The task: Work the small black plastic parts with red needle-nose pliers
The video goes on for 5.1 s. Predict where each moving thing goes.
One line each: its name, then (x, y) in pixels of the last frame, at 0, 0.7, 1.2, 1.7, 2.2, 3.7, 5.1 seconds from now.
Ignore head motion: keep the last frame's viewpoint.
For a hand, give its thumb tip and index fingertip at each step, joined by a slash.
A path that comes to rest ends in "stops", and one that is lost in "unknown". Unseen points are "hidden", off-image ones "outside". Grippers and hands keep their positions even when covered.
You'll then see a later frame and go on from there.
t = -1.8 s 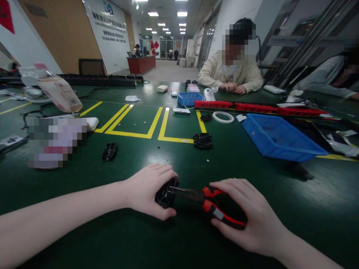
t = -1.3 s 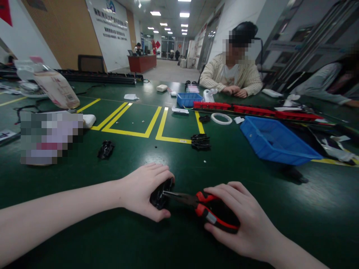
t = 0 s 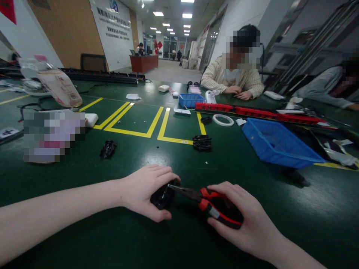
red needle-nose pliers: (205, 200) (206, 205) (200, 222) (200, 247) outside (184, 264) (183, 200)
small black plastic part: (164, 196) (173, 190) stops
left hand: (167, 220)/(179, 183) (185, 214)/(193, 179) (194, 245)/(213, 216) outside/(218, 250) outside (199, 251)/(199, 237) (186, 209)/(190, 230)
right hand: (213, 213)/(207, 190) (215, 212)/(214, 186) (209, 227)/(204, 199) (211, 255)/(201, 223) outside/(200, 267) outside/(185, 223) (200, 198)/(188, 205)

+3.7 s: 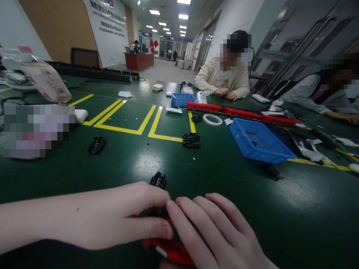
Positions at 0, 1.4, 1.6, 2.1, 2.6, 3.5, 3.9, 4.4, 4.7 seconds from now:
red needle-nose pliers: (163, 242) (166, 189) (167, 185) (161, 187) (167, 188) (189, 188) (188, 184) stops
small black plastic part: (158, 183) (158, 183) (158, 183) (158, 183) (158, 183) (158, 183) (153, 188) (149, 183) (149, 183)
left hand: (175, 228)/(178, 220) (168, 196)/(171, 214) (169, 197)/(178, 198) (180, 194)/(178, 194) (183, 212)/(185, 192) (156, 204)/(170, 180) (150, 205)/(167, 171) (150, 197)/(165, 170) (150, 197)/(165, 170)
right hand: (164, 262)/(166, 208) (181, 186)/(172, 194) (167, 217)/(168, 190) (175, 224)/(170, 173) (183, 202)/(173, 170) (196, 192)/(195, 174) (188, 193)/(189, 174) stops

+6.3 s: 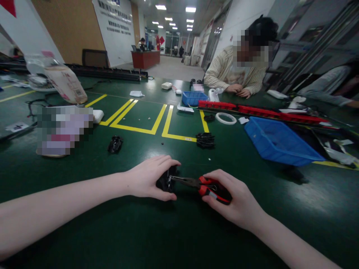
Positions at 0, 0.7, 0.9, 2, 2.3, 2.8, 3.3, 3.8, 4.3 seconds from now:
left hand: (174, 198)/(181, 165) (175, 200)/(182, 167) (175, 200)/(182, 170) (174, 200)/(185, 166) (175, 201)/(185, 167) (175, 202)/(185, 165) (175, 200)/(184, 164) (176, 201)/(184, 167) (170, 210)/(188, 172)

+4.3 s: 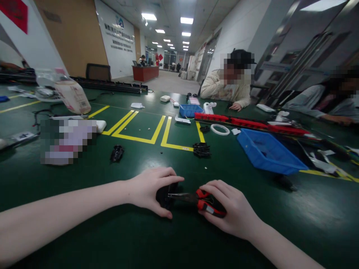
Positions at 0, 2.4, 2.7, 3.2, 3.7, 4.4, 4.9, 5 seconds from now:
red needle-nose pliers: (200, 199) (201, 192) (201, 192) (201, 192) (203, 191) (211, 190) (206, 188) (208, 187)
small black plastic part: (167, 195) (177, 181) (173, 183) (174, 183) (174, 184) (172, 188) stops
right hand: (204, 208)/(201, 191) (204, 200)/(201, 185) (204, 202)/(202, 186) (202, 202)/(201, 184) (204, 200)/(202, 184) (209, 199)/(210, 179) (209, 189)/(211, 176) (209, 189)/(212, 175)

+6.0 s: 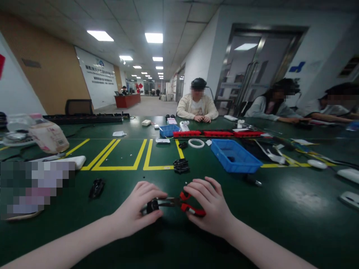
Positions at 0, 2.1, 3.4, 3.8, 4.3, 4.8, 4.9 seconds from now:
red needle-nose pliers: (184, 203) (175, 189) (179, 187) (177, 194) stops
left hand: (161, 210)/(168, 196) (156, 239)/(159, 195) (165, 217)/(164, 187) (167, 228)/(159, 202) (167, 223)/(160, 197) (166, 218)/(163, 186) (166, 219)/(164, 186)
right hand: (189, 205)/(184, 190) (175, 186)/(171, 184) (178, 187)/(175, 184) (174, 190)/(175, 190) stops

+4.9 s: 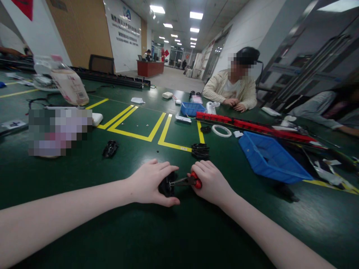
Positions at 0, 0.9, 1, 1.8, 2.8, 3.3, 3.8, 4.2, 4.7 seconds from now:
red needle-nose pliers: (192, 180) (192, 178) (193, 178) (192, 179) (190, 182) (190, 184) (193, 177) (194, 177) (200, 176)
small black plastic part: (168, 185) (168, 182) (168, 182) (168, 183) (166, 190) (168, 192) (167, 189) (167, 188) (168, 190)
left hand: (177, 203)/(179, 168) (178, 201)/(180, 165) (178, 202)/(180, 163) (179, 202)/(181, 165) (171, 208)/(183, 178) (174, 215)/(182, 182) (177, 212)/(182, 174) (176, 204)/(182, 167) (168, 197)/(186, 176)
right hand: (192, 176)/(192, 178) (193, 176)/(193, 177) (194, 177)/(193, 177) (192, 177)/(193, 177) (191, 177)/(191, 178) (191, 177)/(190, 179) (191, 176)/(191, 174) (192, 174)/(189, 169) (199, 176)/(196, 170)

